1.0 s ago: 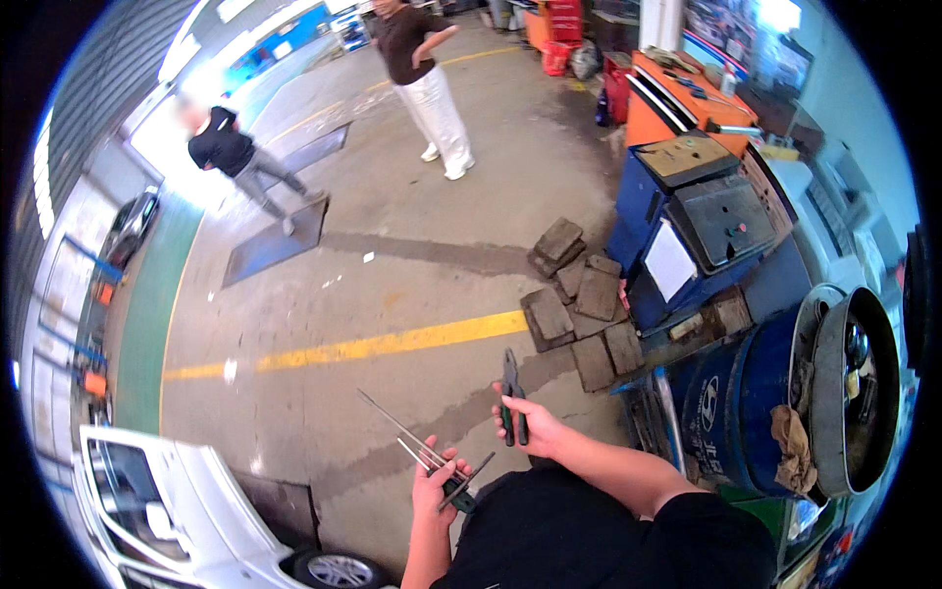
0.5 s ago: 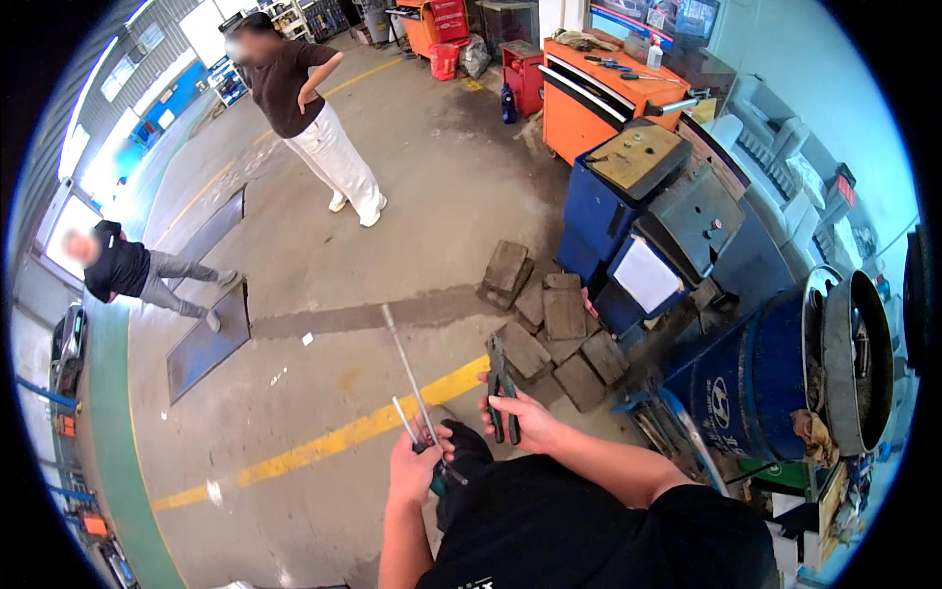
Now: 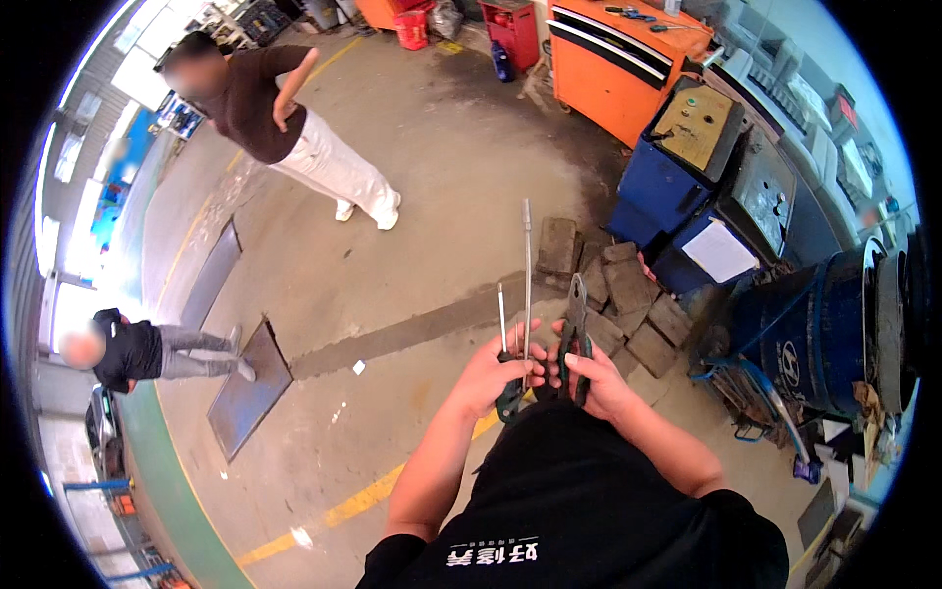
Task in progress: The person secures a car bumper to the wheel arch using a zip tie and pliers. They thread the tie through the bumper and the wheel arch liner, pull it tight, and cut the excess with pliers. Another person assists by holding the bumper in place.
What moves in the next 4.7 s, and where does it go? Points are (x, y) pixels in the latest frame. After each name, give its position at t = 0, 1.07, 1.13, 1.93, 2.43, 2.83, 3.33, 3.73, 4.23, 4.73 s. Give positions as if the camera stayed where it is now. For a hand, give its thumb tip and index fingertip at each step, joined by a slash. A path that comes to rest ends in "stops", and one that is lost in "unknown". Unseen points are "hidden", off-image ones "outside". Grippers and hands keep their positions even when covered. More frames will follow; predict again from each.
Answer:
dark-handled pliers: (574, 339) (543, 75) (544, 67) (587, 44) (612, 44) (610, 48) (602, 50) hidden hidden hidden
screwdriver and T-handle wrench bunch: (518, 342) (536, 70) (537, 61) (583, 35) (600, 37) (599, 42) (593, 44) (592, 45) (578, 38) hidden
orange tool drawer with white handle: (605, 53) (605, 53) (605, 53) (605, 53) (605, 53) (611, 55) (606, 60) (605, 57) (605, 39) (607, 22)
left hand: (533, 363)/(537, 323) (526, 76)/(526, 73) (530, 66)/(530, 64) (572, 38)/(584, 35) (596, 39)/(611, 41) (599, 42)/(602, 46) (590, 43)/(598, 47) (594, 47)/(600, 50) (587, 41)/(593, 46) (582, 41)/(585, 37)
right hand: (570, 354)/(558, 324) (551, 66)/(544, 66) (554, 58)/(548, 59) (599, 48)/(593, 46) (619, 45)/(616, 46) (612, 54)/(615, 57) (611, 62)/(611, 64) (612, 59)/(608, 65) (607, 41)/(603, 44) (610, 22)/(608, 31)

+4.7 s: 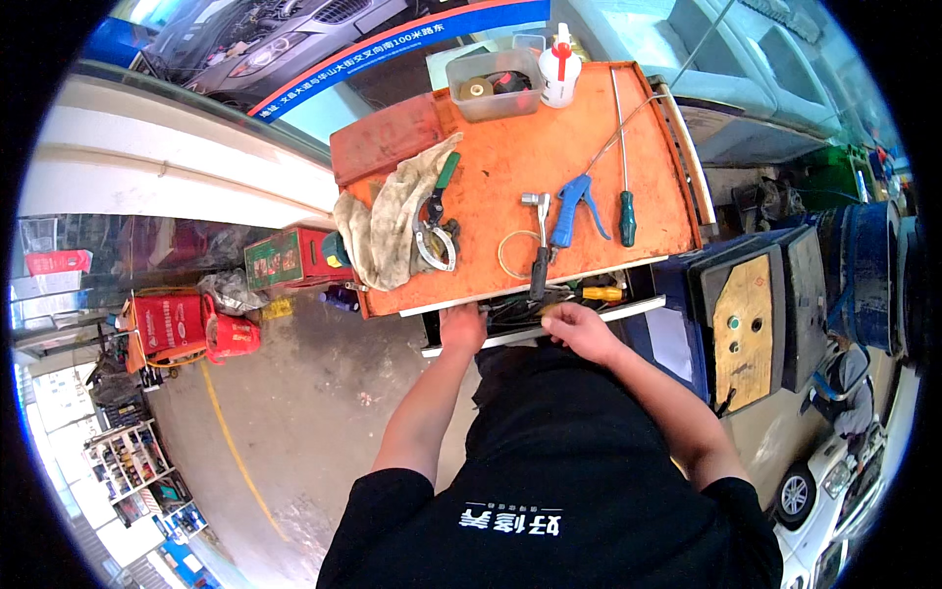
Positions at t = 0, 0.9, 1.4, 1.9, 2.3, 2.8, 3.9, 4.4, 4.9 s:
orange tool drawer with white handle: (545, 328) (551, 325) (553, 324) (551, 292) (544, 292) (544, 292) (544, 292) (544, 292) hidden
left hand: (485, 315)/(471, 293) (443, 335)/(429, 331) (448, 343)/(455, 336) (431, 314)/(438, 314) (467, 326)/(469, 327) (482, 367)/(483, 368) (558, 493)/(561, 487) (591, 487)/(595, 481) (662, 503)/(664, 496)
right hand: (544, 319)/(545, 321) (497, 270)/(492, 284) (607, 313)/(606, 308) (605, 302)/(606, 293) (594, 400)/(594, 393) (552, 491)/(555, 484) (513, 554)/(515, 551) (540, 566)/(542, 564) (600, 582)/(600, 578)

